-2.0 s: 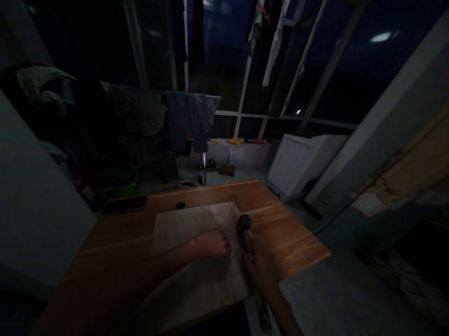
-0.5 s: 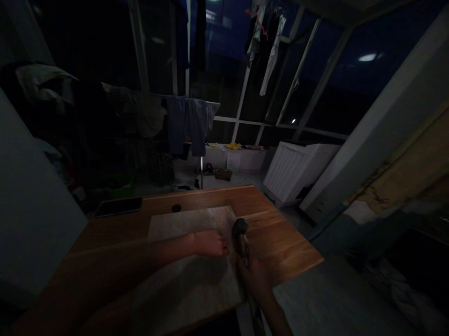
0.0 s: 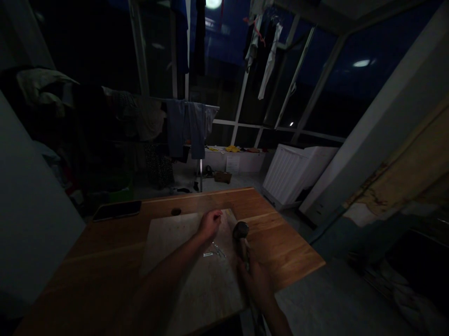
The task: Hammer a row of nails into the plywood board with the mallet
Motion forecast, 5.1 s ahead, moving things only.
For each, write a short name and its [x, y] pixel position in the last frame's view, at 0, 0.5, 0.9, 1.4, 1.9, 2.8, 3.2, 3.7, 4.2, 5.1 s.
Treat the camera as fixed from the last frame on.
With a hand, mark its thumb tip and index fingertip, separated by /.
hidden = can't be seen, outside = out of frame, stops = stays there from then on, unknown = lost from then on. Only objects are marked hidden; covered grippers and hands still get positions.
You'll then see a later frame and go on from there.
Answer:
black-headed mallet: [245, 254] [246, 255] [243, 243] [234, 230] [241, 240] [240, 243] [239, 242] [240, 242] [233, 232] [236, 244]
left hand: [219, 216]/[223, 214] [221, 223]/[225, 220] [221, 221]/[223, 215] [220, 221]/[224, 217] [221, 223]/[223, 215] [227, 259]/[226, 261] [212, 216]/[216, 216] [212, 220]/[216, 219] stops
right hand: [241, 258]/[243, 245] [241, 257]/[242, 244] [239, 240]/[236, 235] [231, 227]/[228, 221] [236, 235]/[234, 230] [238, 240]/[235, 235] [239, 239]/[235, 229] [239, 240]/[236, 229] [229, 231]/[227, 224] [233, 243]/[229, 230]

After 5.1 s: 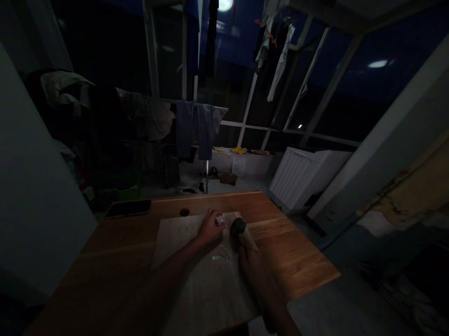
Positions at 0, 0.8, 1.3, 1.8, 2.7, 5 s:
black-headed mallet: [244, 247] [243, 246] [243, 246] [243, 246] [224, 235] [242, 247]
left hand: [221, 225]/[222, 218] [212, 239]/[217, 240] [208, 228]/[212, 230] [214, 227]/[218, 224] [213, 226]/[215, 223] [205, 226]/[211, 223]
right hand: [242, 246]/[237, 234] [242, 247]/[235, 235] [241, 246]/[236, 234] [241, 245]/[236, 233] [221, 233]/[218, 226] [240, 248]/[234, 236]

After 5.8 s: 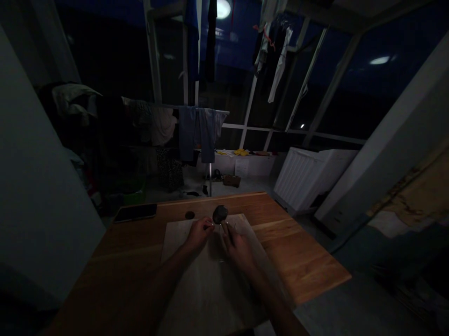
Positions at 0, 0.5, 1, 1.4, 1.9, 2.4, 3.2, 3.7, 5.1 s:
black-headed mallet: [227, 235] [233, 240] [247, 250] [246, 250] [247, 251] [246, 251] [244, 250] [217, 237] [243, 249]
left hand: [213, 228]/[214, 226] [213, 229]/[215, 222] [234, 255]/[239, 259] [228, 251]/[235, 252] unknown
right hand: [225, 234]/[222, 225] [229, 238]/[226, 229] [243, 251]/[239, 241] [243, 249]/[239, 242] [243, 250]/[240, 241] [243, 250]/[239, 241] [239, 248]/[236, 240] [214, 237]/[209, 230] [241, 251]/[234, 241]

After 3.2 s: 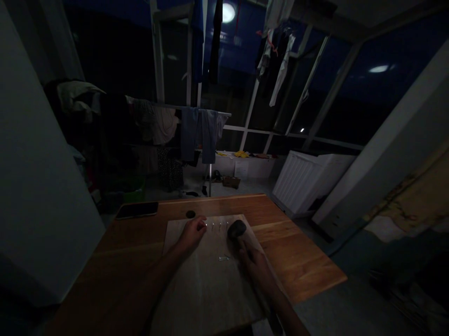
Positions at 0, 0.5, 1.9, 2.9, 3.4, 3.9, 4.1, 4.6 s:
black-headed mallet: [243, 248] [217, 236] [243, 248] [235, 245] [210, 237] [238, 248] stops
left hand: [205, 228]/[208, 221] [204, 229]/[208, 222] [229, 248]/[233, 249] [198, 228]/[202, 220] [197, 231]/[201, 220] [208, 236]/[212, 234] [222, 257]/[226, 256] [216, 253]/[224, 252]
right hand: [239, 246]/[235, 239] [214, 236]/[210, 228] [240, 250]/[234, 240] [233, 244]/[228, 235] [209, 237]/[203, 229] [237, 250]/[231, 242] stops

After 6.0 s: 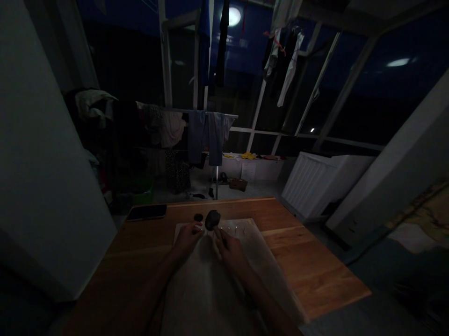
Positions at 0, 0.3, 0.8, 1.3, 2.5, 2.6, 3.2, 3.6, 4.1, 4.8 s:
black-headed mallet: [220, 241] [219, 239] [210, 243] [252, 256] [253, 258] [253, 258] [235, 253] [203, 240] [225, 254] [279, 255]
left hand: [204, 232]/[204, 226] [201, 233]/[203, 225] [200, 234]/[203, 230] [211, 241]/[215, 237] [196, 234]/[199, 232] [195, 233]/[198, 232] [195, 232]/[196, 225] [195, 234]/[198, 225] [195, 236]/[196, 224] [188, 286]/[188, 271]
right hand: [216, 239]/[212, 232] [216, 237]/[212, 229] [209, 243]/[203, 235] [248, 257]/[243, 246] [253, 260]/[247, 246] [252, 260]/[247, 246] [234, 254]/[231, 244] [205, 242]/[199, 232] [224, 252]/[219, 254] [271, 295]/[268, 280]

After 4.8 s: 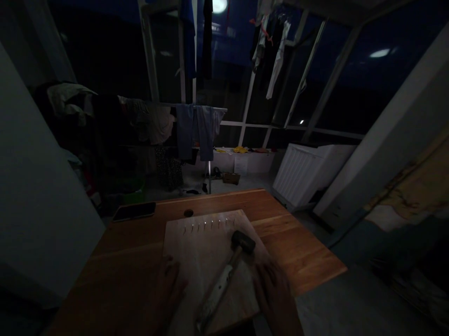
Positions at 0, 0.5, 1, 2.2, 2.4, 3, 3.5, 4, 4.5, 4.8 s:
plywood board: [210, 266] [269, 243] [263, 248] [246, 254] [246, 254] [246, 254] [246, 254] [246, 254] [245, 255] [249, 255]
left hand: [179, 280]/[180, 266] [246, 273]/[248, 255] [240, 277]/[242, 259] [217, 213]/[214, 211] [221, 215]/[219, 212] [226, 220]/[230, 222] [226, 221]/[229, 222] [230, 244]/[239, 238] [227, 270]/[234, 260] [225, 269]/[230, 255]
right hand: [258, 280]/[257, 267] [316, 257]/[318, 249] [317, 268]/[312, 254] [262, 196]/[256, 202] [250, 203]/[250, 209] [241, 219]/[237, 217] [234, 220]/[231, 223] [247, 220]/[240, 220] [239, 229]/[238, 226] [270, 231]/[264, 229]

